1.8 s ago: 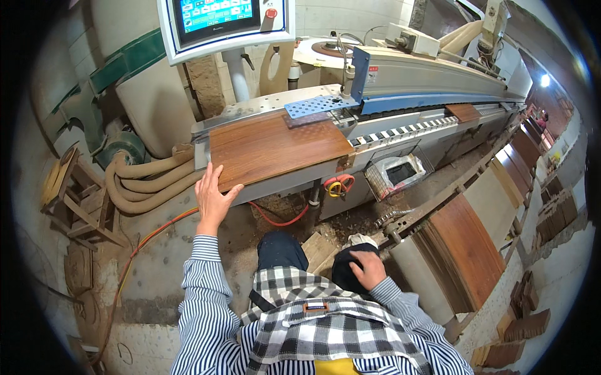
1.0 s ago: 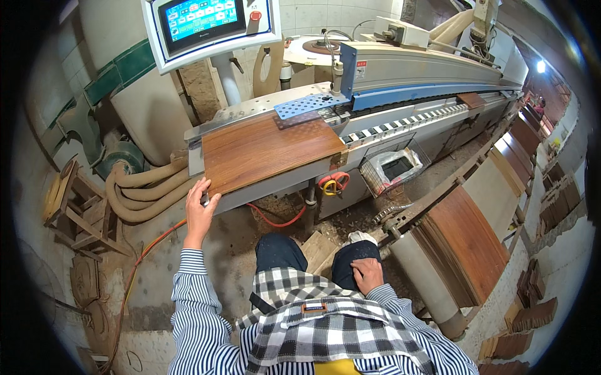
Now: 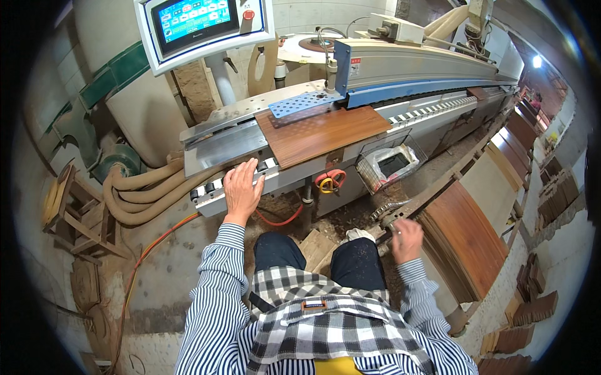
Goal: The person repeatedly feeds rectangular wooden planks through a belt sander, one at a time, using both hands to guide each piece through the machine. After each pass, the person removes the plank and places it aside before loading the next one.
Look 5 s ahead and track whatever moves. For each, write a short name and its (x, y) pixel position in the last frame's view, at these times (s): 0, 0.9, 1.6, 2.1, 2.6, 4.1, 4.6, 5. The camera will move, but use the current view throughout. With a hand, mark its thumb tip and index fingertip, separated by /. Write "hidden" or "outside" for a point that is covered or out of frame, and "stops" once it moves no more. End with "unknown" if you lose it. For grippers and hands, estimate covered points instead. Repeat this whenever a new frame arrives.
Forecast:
brown wooden plank: (468, 234) (468, 237) (453, 243) (378, 196) (266, 165) (275, 147) (307, 139) (432, 109)
left hand: (263, 177)/(257, 159) (261, 177)/(256, 163) (261, 177)/(256, 163) (279, 225)/(268, 192) (237, 212)/(220, 191) (223, 192)/(209, 173) (259, 177)/(247, 157) (266, 176)/(260, 158)
right hand: (397, 235)/(398, 224) (454, 252)/(445, 254) (459, 273)/(453, 272) (408, 235)/(406, 229) (327, 183)/(317, 180) (349, 269)/(348, 265) (351, 268)/(349, 264) (420, 224)/(422, 210)

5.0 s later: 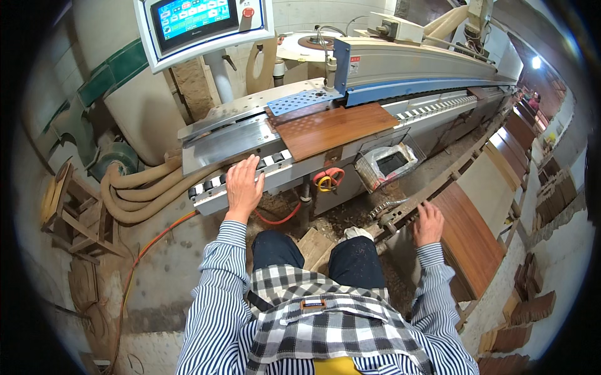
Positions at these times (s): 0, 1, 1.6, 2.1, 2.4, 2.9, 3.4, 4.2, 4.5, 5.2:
brown wooden plank: (467, 236) (463, 239) (447, 243) (341, 185) (279, 169) (267, 145) (270, 145) (286, 141) (311, 135) (474, 103)
left hand: (263, 175)/(257, 157) (261, 175)/(256, 159) (262, 177)/(255, 158) (284, 243)/(270, 207) (245, 221)/(227, 198) (236, 185)/(219, 167) (230, 188)/(211, 170) (240, 183)/(227, 166) (265, 174)/(256, 156) (265, 178)/(258, 158)
right hand: (418, 222)/(419, 208) (451, 251)/(443, 254) (451, 271)/(448, 269) (374, 214)/(370, 209) (323, 185)/(316, 185) (352, 252)/(349, 247) (352, 264)/(350, 258) (351, 264)/(349, 259) (356, 261)/(353, 256) (423, 228)/(424, 215)

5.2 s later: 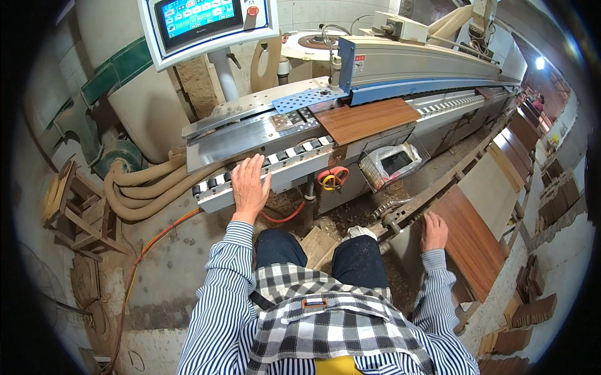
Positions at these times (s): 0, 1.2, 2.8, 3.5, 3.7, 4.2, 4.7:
brown wooden plank: (467, 239) (449, 248) (261, 157) (285, 175) (293, 168) (328, 137) (430, 115)
left hand: (269, 176)/(261, 156) (267, 177)/(260, 158) (238, 181)/(217, 162) (230, 175)/(214, 156) (224, 176)/(209, 157) (252, 175)/(234, 152) (270, 169)/(260, 147)
right hand: (426, 228)/(427, 215) (451, 275)/(448, 272) (375, 256)/(370, 251) (362, 262)/(357, 256) (361, 261)/(356, 256) (366, 260)/(359, 256) (419, 226)/(422, 214)

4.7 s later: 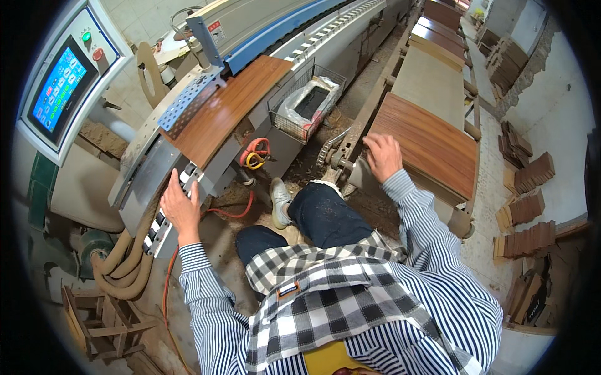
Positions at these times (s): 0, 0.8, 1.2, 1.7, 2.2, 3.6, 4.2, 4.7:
brown wooden plank: (427, 142) (430, 143) (429, 145) (414, 156) (305, 145) (138, 185) (134, 182) (182, 138)
left hand: (194, 183)/(173, 170) (192, 182)/(176, 173) (193, 181)/(178, 173) (198, 180)/(181, 171) (236, 227)/(205, 202) (174, 226)/(147, 218) (169, 230)/(147, 221) (195, 187)/(171, 176)
right hand: (369, 153)/(366, 140) (380, 173)/(376, 159) (423, 166)/(415, 173) (436, 188)/(431, 189) (356, 169)/(351, 163) (325, 223)/(319, 219) (326, 225)/(321, 221) (330, 217)/(323, 212)

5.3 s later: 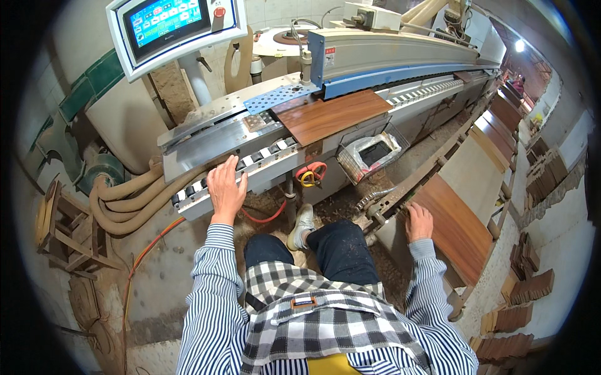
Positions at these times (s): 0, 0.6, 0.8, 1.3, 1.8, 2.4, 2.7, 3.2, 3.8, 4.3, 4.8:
brown wooden plank: (454, 225) (450, 227) (438, 233) (428, 228) (289, 179) (211, 155) (216, 153) (222, 154) (247, 145) (425, 83) (425, 83)
right hand: (409, 220)/(409, 207) (441, 247)/(434, 250) (424, 249)/(417, 252) (436, 262)/(434, 260) (336, 197)/(332, 195) (331, 238)/(327, 225) (342, 261)/(340, 251) unknown

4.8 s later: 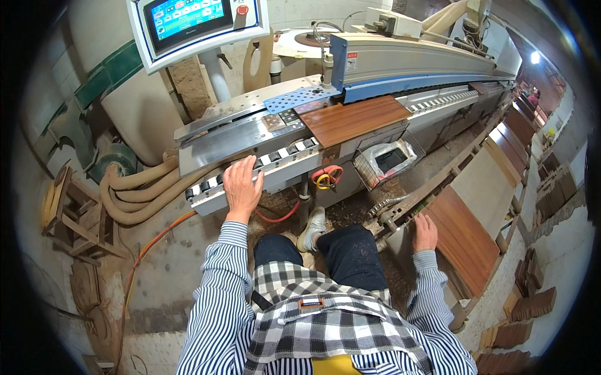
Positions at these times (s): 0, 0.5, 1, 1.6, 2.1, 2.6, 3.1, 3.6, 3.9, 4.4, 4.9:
brown wooden plank: (462, 236) (460, 237) (442, 244) (408, 209) (284, 176) (259, 146) (261, 146) (260, 146) (274, 142) (314, 133) (314, 133)
left hand: (261, 174)/(253, 157) (261, 174)/(253, 157) (261, 174)/(253, 157) (274, 203)/(262, 174) (249, 232)/(234, 208) (226, 188)/(209, 172) (224, 189)/(202, 170) (210, 195)/(197, 179) (226, 187)/(212, 173) (259, 176)/(250, 155) (258, 176)/(251, 158)
right hand: (418, 230)/(417, 217) (447, 253)/(436, 256) (437, 263)/(427, 263) (423, 252)/(421, 247) (317, 193)/(312, 195) (347, 248)/(348, 237) (351, 266)/(351, 254) (351, 266)/(350, 255) unknown

